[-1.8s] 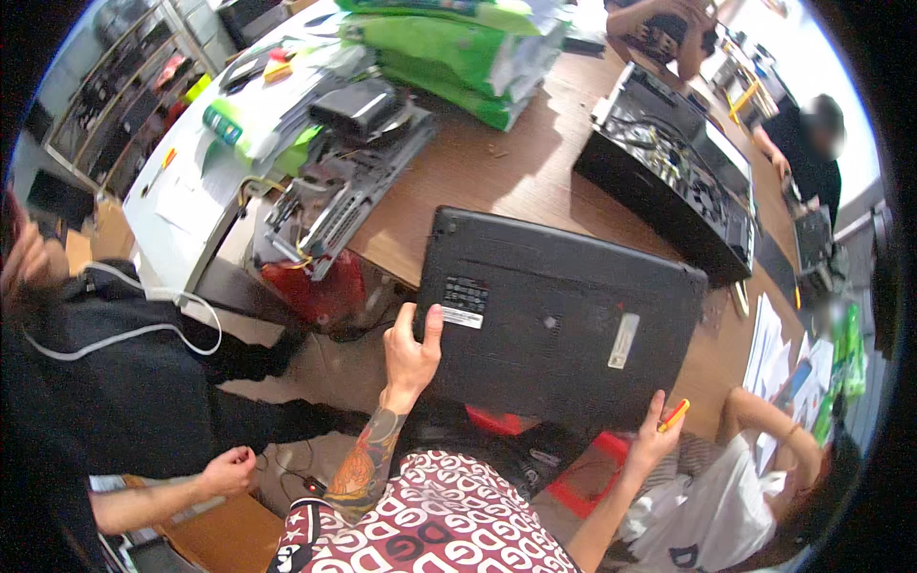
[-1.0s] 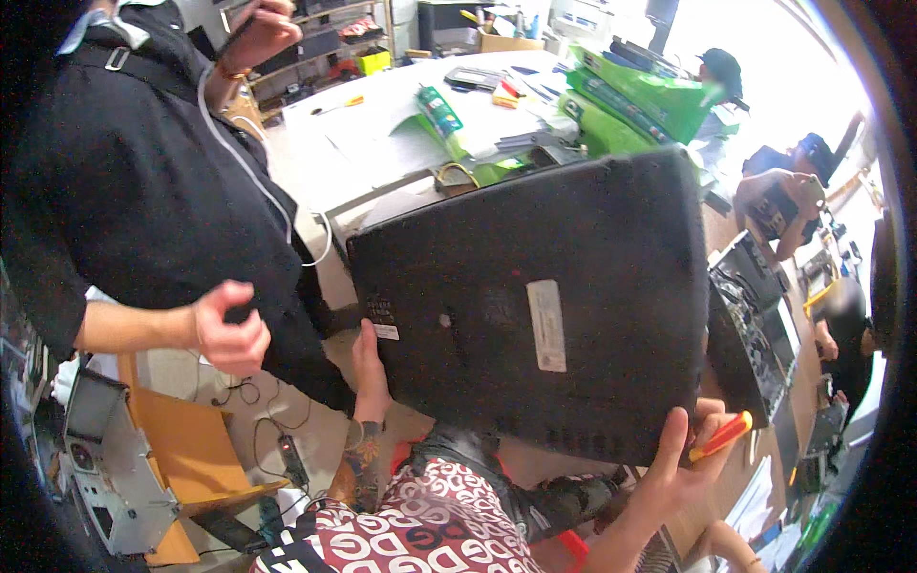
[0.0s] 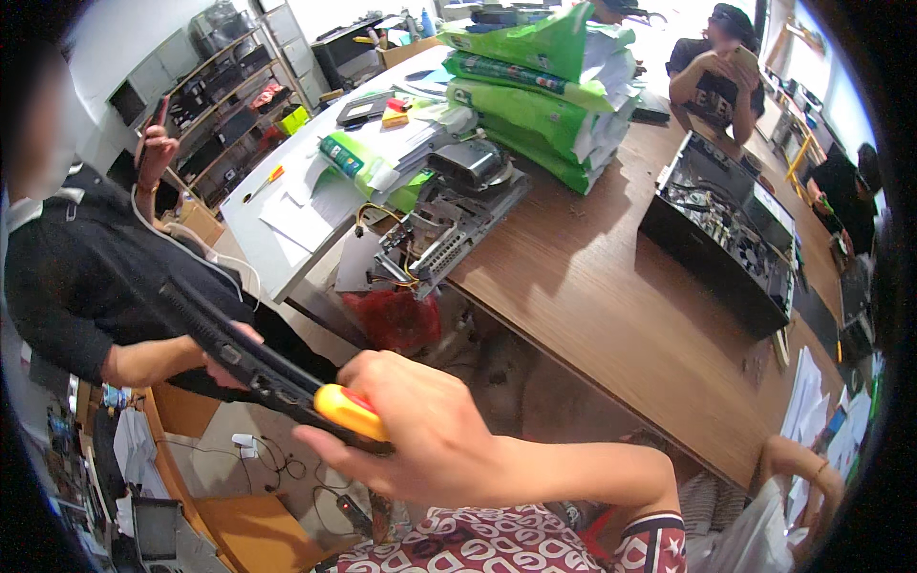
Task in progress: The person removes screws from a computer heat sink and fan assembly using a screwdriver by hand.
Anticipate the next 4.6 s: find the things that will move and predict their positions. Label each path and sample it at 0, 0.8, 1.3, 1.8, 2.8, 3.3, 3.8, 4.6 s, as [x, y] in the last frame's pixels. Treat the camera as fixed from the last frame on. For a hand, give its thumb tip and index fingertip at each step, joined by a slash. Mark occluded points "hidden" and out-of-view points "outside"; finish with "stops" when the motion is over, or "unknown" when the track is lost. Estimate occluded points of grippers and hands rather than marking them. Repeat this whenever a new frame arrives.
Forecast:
black laptop: [236, 344] [179, 298] [201, 200] [201, 200] hidden hidden hidden hidden
screwdriver with yellow and red handle: [348, 411] [638, 244] [650, 280] [664, 277] [606, 384] [576, 410] [607, 394] [600, 408]
left hand: [279, 398]/[292, 370] [246, 404]/[251, 384] [327, 358]/[340, 355] [523, 289]/[523, 290] [665, 320]/[657, 316] stops
right hand: [308, 434]/[340, 390] [622, 233]/[614, 242] [663, 253]/[643, 281] [672, 253]/[648, 271] [592, 378]/[602, 370] [562, 405]/[570, 393] [596, 386]/[599, 383] [582, 399]/[593, 389]

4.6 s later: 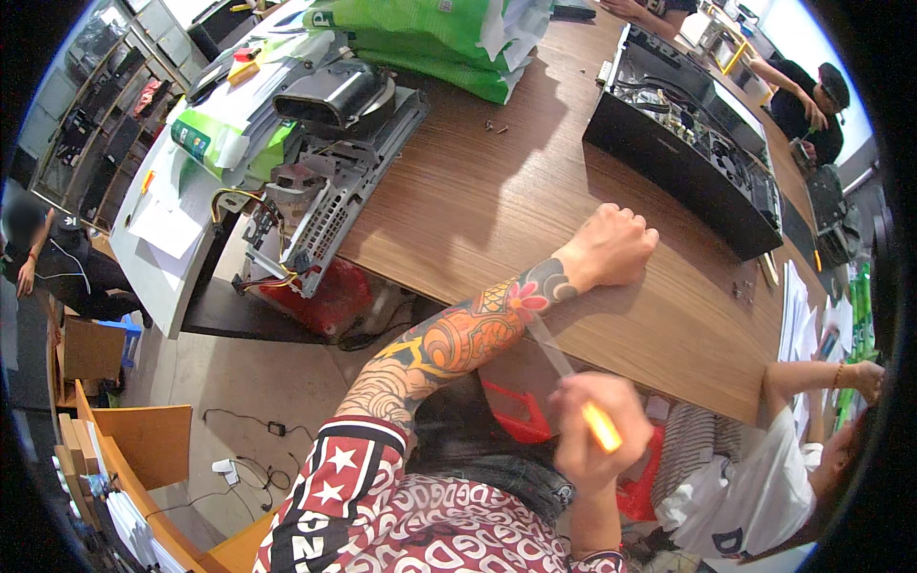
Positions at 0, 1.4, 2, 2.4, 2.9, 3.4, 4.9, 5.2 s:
screwdriver with yellow and red handle: [585, 404] [526, 433] [539, 412] [484, 429] [741, 361] [715, 324] stops
grey projector lamp module with metal plate: [294, 183] [294, 183] [294, 183] [294, 183] [294, 183] [294, 183] [590, 231] [633, 266]
left hand: [637, 254]/[633, 244] [643, 241]/[651, 229] [629, 244]/[648, 233] [629, 217]/[631, 208] [637, 216]/[634, 210] [330, 202]/[310, 180] [575, 272]/[600, 196] [607, 298]/[643, 267]
right hand: [557, 393]/[571, 381] [510, 424]/[522, 407] [515, 394]/[535, 378] [464, 416]/[491, 391] [742, 346]/[732, 323] [718, 315]/[705, 308] stops

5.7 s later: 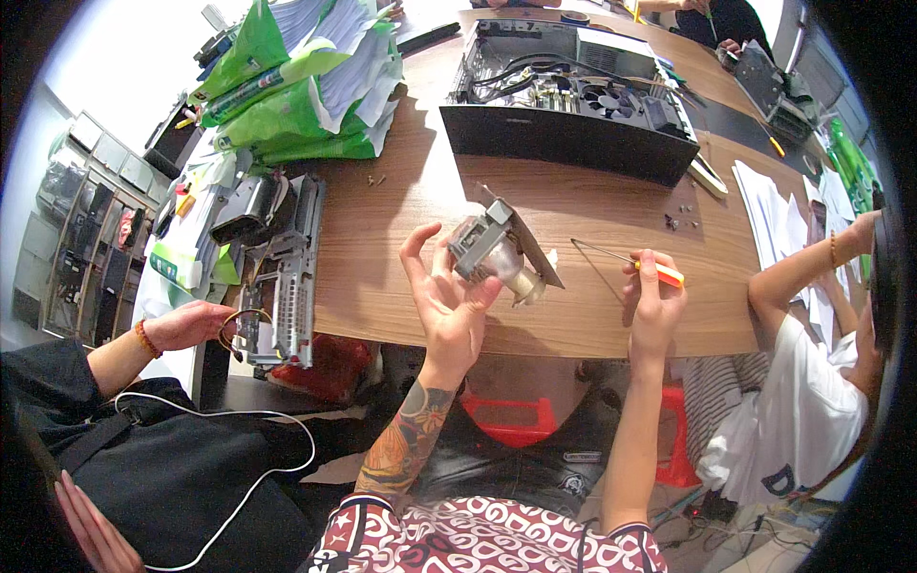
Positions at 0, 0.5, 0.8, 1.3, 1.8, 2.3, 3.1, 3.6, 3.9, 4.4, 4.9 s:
screwdriver with yellow and red handle: [642, 266] [643, 266] [641, 267] [640, 266] [646, 266] [636, 260] [623, 261] [677, 323] [665, 336] [662, 336] [655, 324]
grey projector lamp module with metal plate: [502, 249] [494, 255] [492, 274] [511, 307] [548, 298] [574, 285] [571, 264] [564, 267] [557, 261] stops
left hand: [501, 282]/[428, 220] [446, 267]/[485, 232] [448, 273]/[496, 246] [470, 284]/[506, 258] [512, 287]/[527, 242] [557, 279]/[546, 238] [583, 291]/[567, 231] [564, 289]/[554, 241] [552, 281]/[546, 247] [551, 279]/[545, 246] [549, 276]/[541, 240]
right hand: [646, 253]/[634, 255] [648, 253]/[634, 255] [645, 253]/[632, 257] [643, 254]/[630, 256] [652, 254]/[637, 255] [633, 250]/[622, 245] [608, 262]/[613, 252] [680, 312]/[676, 307] [669, 328]/[669, 331] [672, 326]/[670, 329] [652, 318]/[656, 327]

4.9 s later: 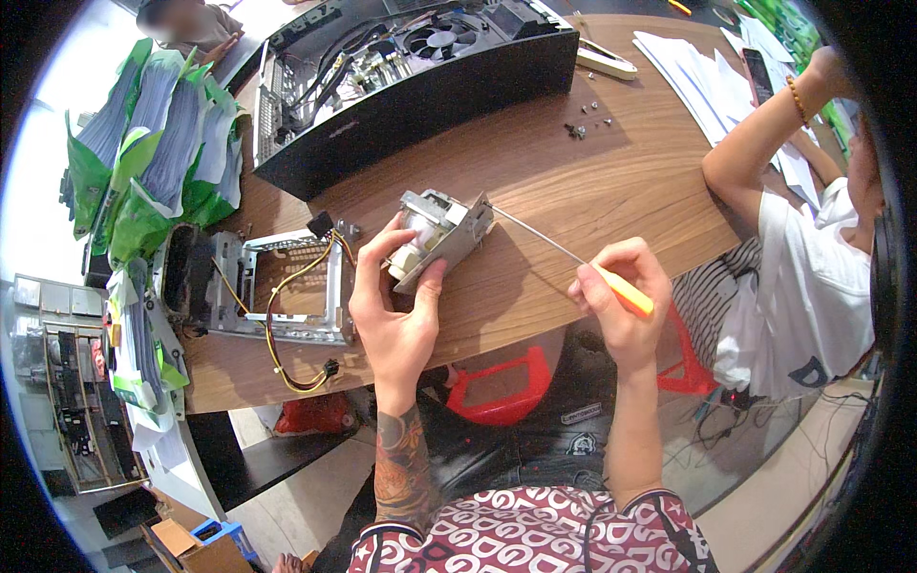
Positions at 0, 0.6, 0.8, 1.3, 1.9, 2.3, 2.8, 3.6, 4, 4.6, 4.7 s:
screwdriver with yellow and red handle: [593, 271] [611, 265] [627, 272] [622, 270] [608, 255] [598, 270] [630, 259] [633, 248] [619, 274] [567, 356] [640, 206]
grey projector lamp module with metal plate: [440, 241] [441, 241] [446, 248] [450, 244] [460, 235] [467, 237] [481, 221] [468, 218] [452, 221] [410, 215] [424, 207]
left hand: [441, 264]/[411, 230] [442, 268]/[422, 251] [443, 296]/[439, 298] [444, 297]/[441, 299] [446, 290]/[443, 295] [455, 287]/[451, 294] [485, 281]/[481, 274] [479, 267]/[470, 259] [472, 256]/[453, 244] [415, 239]/[379, 217] [439, 233]/[403, 208]
right hand: [586, 266]/[596, 274] [598, 272]/[617, 256] [623, 278]/[638, 264] [618, 277]/[634, 262] [597, 260]/[607, 244] [590, 271]/[597, 266] [619, 256]/[623, 254] [627, 244]/[629, 241] [630, 204]/[619, 204] [544, 342]/[540, 331] [629, 203]/[621, 195]

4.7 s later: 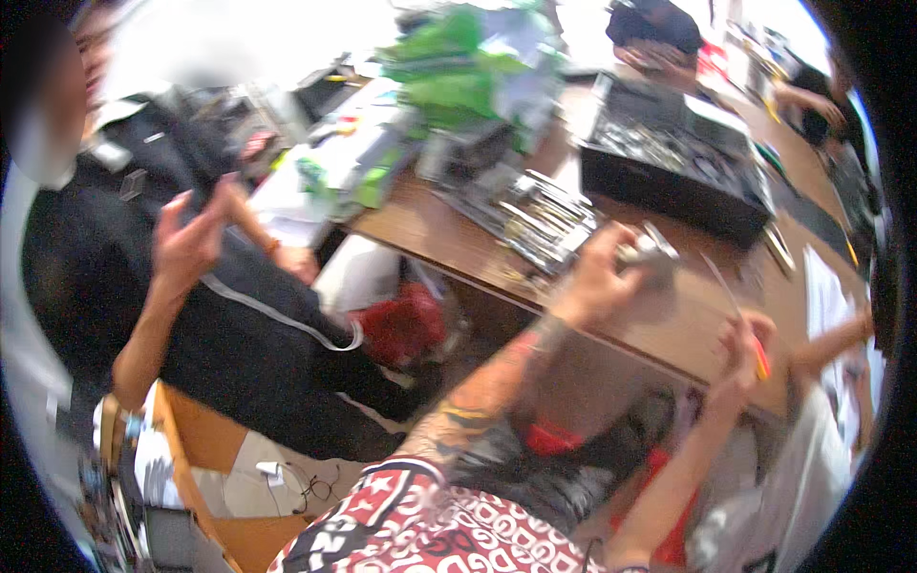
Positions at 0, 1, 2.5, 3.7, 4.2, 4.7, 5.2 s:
screwdriver with yellow and red handle: [748, 337] [763, 372] [732, 344] [722, 346] [722, 348] [722, 339] [723, 338]
grey projector lamp module with metal plate: [648, 254] hidden [674, 269] [680, 273] stops
left hand: [642, 274]/[638, 245] [685, 290]/[685, 285] [678, 277]/[684, 265] [684, 282]/[694, 270] stops
right hand: [744, 330]/[742, 324] [764, 353]/[766, 350] [734, 343]/[735, 335] [720, 341]/[718, 342] [717, 343]/[718, 342] [719, 340]/[725, 336] [722, 332]/[720, 343]

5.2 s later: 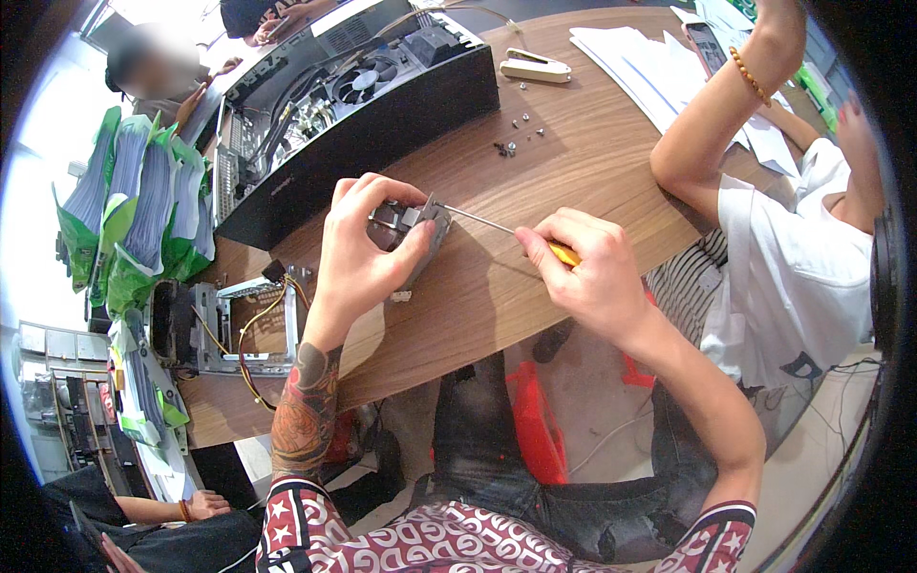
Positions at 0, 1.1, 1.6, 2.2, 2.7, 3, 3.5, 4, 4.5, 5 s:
screwdriver with yellow and red handle: [533, 239] [573, 201] [533, 188] [514, 239] [503, 252] [497, 254] [491, 251] [485, 250] [482, 255] [494, 249]
grey projector lamp module with metal plate: [411, 236] [423, 218] [377, 234] [362, 234] [367, 233] [363, 235] [361, 236] [364, 232] [361, 237] [367, 229]
left hand: [423, 229]/[415, 206] [424, 225]/[422, 206] [384, 231]/[378, 213] [373, 239]/[371, 214] [376, 234]/[374, 211] [374, 234]/[373, 213] [371, 234]/[370, 213] [372, 233]/[368, 213] [370, 235]/[369, 215] [381, 229]/[373, 211]
right hand: [525, 236]/[537, 245] [561, 190]/[574, 216] [536, 187]/[530, 189] [514, 237]/[513, 231] [500, 256]/[504, 252] [493, 260]/[500, 258] [488, 259]/[497, 252] [482, 259]/[495, 252] [473, 261]/[488, 251] [490, 257]/[495, 241]

